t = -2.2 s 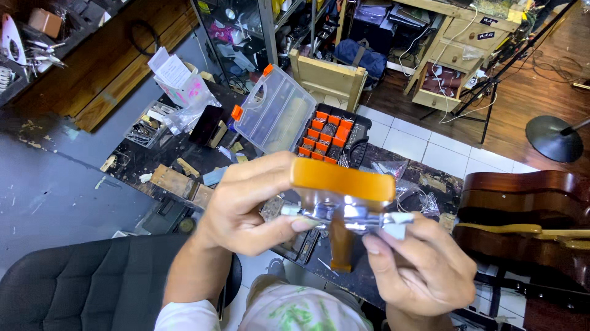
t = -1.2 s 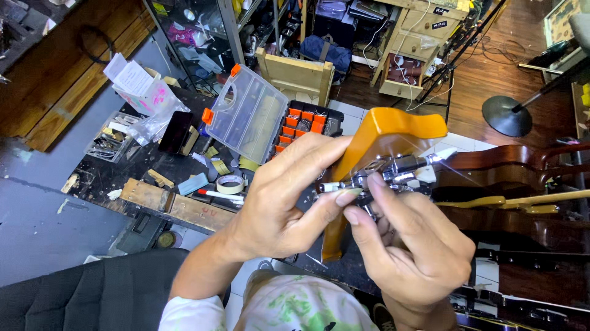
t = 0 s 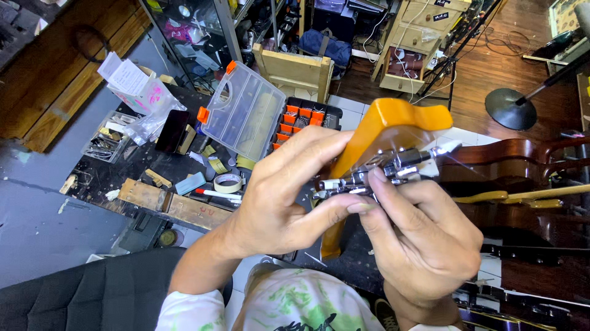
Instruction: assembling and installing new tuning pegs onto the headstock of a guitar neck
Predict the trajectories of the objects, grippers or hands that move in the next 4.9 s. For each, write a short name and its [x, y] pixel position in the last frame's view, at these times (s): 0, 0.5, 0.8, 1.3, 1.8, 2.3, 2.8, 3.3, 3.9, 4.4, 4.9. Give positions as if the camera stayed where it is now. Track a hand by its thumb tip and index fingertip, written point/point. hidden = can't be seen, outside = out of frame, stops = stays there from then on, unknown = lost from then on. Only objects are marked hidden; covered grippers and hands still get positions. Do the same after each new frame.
amber guitar neck with headstock: [352, 175] [344, 176] [343, 174] [348, 173] [349, 158] [348, 144] [349, 164] [342, 174] [331, 199] [336, 204] [333, 182]
small chrome tuner bushing: hidden [389, 195] [393, 201] [401, 203] [403, 201] hidden hidden hidden [372, 160] hidden hidden
left hand: [358, 201]/[350, 138] [352, 184]/[337, 126] [352, 187]/[341, 120] [353, 193]/[323, 138] [356, 188]/[360, 160] [350, 189]/[348, 156] [351, 187]/[338, 155] [343, 189]/[307, 133] [293, 198]/[296, 147] [298, 199]/[304, 139] [305, 160]/[301, 98]
right hand: [363, 194]/[376, 175] [367, 186]/[403, 133] [370, 182]/[389, 144] [385, 185]/[374, 155] [384, 174]/[383, 150] [403, 162]/[360, 158] [402, 166]/[369, 151] [401, 158]/[373, 143] [370, 175]/[360, 150] [391, 167]/[386, 157] [429, 155]/[418, 151]

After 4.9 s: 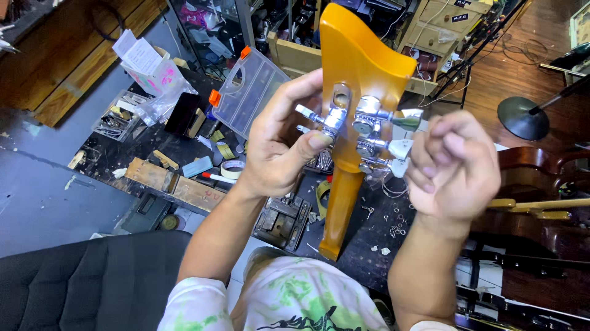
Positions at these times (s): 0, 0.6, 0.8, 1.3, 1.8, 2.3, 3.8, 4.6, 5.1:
amber guitar neck with headstock: [349, 161] [351, 146] [350, 147] [351, 150] [355, 150] [357, 145] [348, 174] [347, 172] [351, 179]
small chrome tuner bushing: hidden hidden hidden hidden hidden hidden hidden [416, 123] [393, 150]
left hand: [323, 135]/[322, 73] [333, 145]/[326, 79] [333, 149]/[326, 81] [331, 155]/[329, 86] [337, 155]/[332, 89] [340, 149]/[334, 84] [310, 156]/[319, 92] [309, 158]/[328, 105] [307, 171]/[335, 125]
right hand: [449, 142]/[438, 137] [354, 137]/[402, 138] [350, 140]/[394, 128] [352, 143]/[392, 131] [355, 141]/[401, 133] [351, 143]/[404, 137] [367, 196]/[394, 135] [430, 119]/[403, 124] [395, 161]/[395, 131]

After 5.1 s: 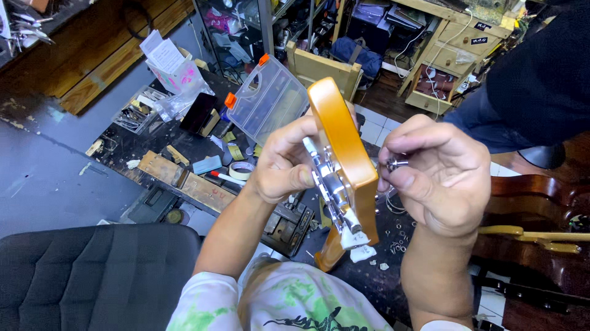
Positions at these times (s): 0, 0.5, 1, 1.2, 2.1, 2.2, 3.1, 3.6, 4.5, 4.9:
amber guitar neck with headstock: [352, 188] [325, 207] [314, 208] [307, 212] [314, 211] [315, 206] [312, 176] [340, 162] [350, 155] [361, 157]
small chrome tuner bushing: [395, 165] [369, 166] [350, 181] [347, 184] [349, 184] [350, 175] [334, 136] [345, 118] hidden hidden
left hand: [311, 177]/[342, 135] [309, 184]/[320, 181] [310, 179]/[318, 159] [319, 178]/[318, 162] [336, 183]/[324, 162] [341, 189]/[323, 163] [309, 149]/[315, 108] [307, 134]/[329, 90] [313, 115]/[337, 77] [338, 109]/[362, 67]
right hand: [395, 175]/[398, 146] [374, 174]/[376, 159] [359, 175]/[364, 175] [370, 194]/[361, 192] [364, 181]/[354, 175] [366, 176]/[348, 169] [346, 131]/[342, 125] [349, 114]/[346, 109] [351, 104]/[353, 95] [385, 97]/[371, 96]

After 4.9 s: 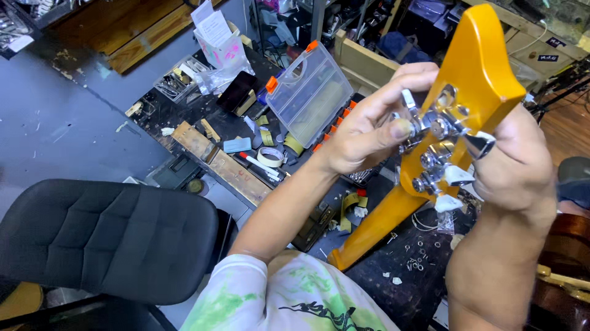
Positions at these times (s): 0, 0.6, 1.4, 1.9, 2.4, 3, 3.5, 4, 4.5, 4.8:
amber guitar neck with headstock: [415, 179] [416, 179] [437, 183] [440, 179] [444, 183] [447, 184] [446, 191] [445, 186] [409, 156] [392, 140]
left hand: [404, 126]/[439, 82] [408, 128]/[443, 87] [434, 141]/[466, 75] [439, 137]/[446, 106] [450, 152]/[446, 121] [449, 149]/[455, 119] [456, 161]/[472, 151] [448, 152]/[459, 142] [415, 98]/[430, 91] [375, 57]/[381, 7]
right hand: [458, 119]/[439, 113] [460, 120]/[467, 123] [489, 147]/[463, 135] [476, 142]/[498, 137] [502, 174]/[518, 131] [520, 166]/[507, 136] [581, 152]/[483, 149] [548, 161]/[499, 116] [361, 218]/[363, 196] [364, 197]/[360, 186]

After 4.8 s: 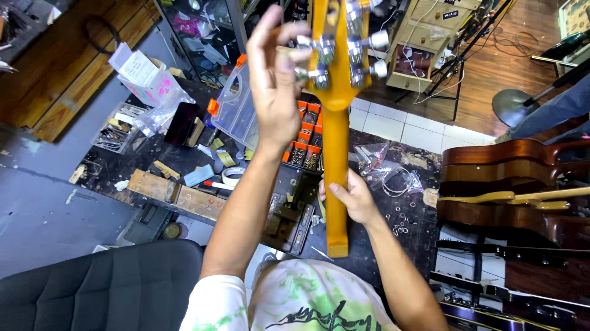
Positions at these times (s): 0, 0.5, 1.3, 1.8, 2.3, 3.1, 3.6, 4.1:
amber guitar neck with headstock: [336, 124] [319, 143] [316, 162] [320, 161] [322, 161] [312, 161] [309, 163] [314, 160]
left hand: [283, 56]/[273, 10] [323, 114]/[312, 100] [323, 133]/[312, 120] [328, 132]/[317, 114] [255, 111]/[256, 95] [255, 110]/[248, 88] [253, 113]/[243, 98] [254, 122]/[243, 91]
right hand: [329, 183]/[323, 175] [331, 191]/[326, 188] [329, 213]/[335, 206] [328, 215]/[335, 207] [336, 220]/[341, 218] [332, 225]/[333, 222] [328, 227]/[331, 226] [332, 224]/[332, 221]

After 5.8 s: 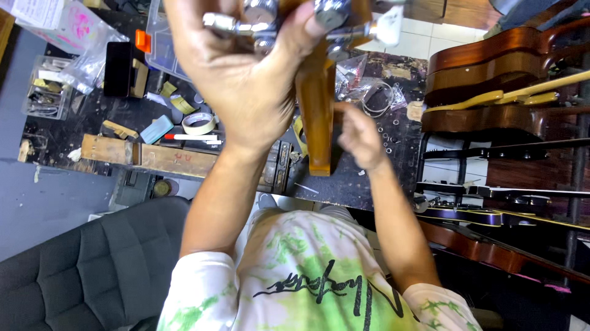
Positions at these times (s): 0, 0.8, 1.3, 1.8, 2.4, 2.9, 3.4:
amber guitar neck with headstock: [313, 78] [330, 81] [327, 74] [334, 33] [335, 18] [335, 33] [335, 37]
chrome tuning peg with white-wrapped button: hidden [352, 132] [392, 108] [478, 74] [452, 54] [391, 28] [388, 16]
left hand: [312, 7]/outside [318, 37]/[254, 3] [333, 35]/outside [365, 13]/outside [375, 29]/outside [374, 45]/outside [373, 50]/outside
right hand: [340, 127]/[325, 111] [349, 132]/[351, 125] [387, 112]/[389, 98] [469, 101]/[485, 49] [444, 77]/[478, 37] [410, 34]/[425, 18] [374, 28]/[403, 34]

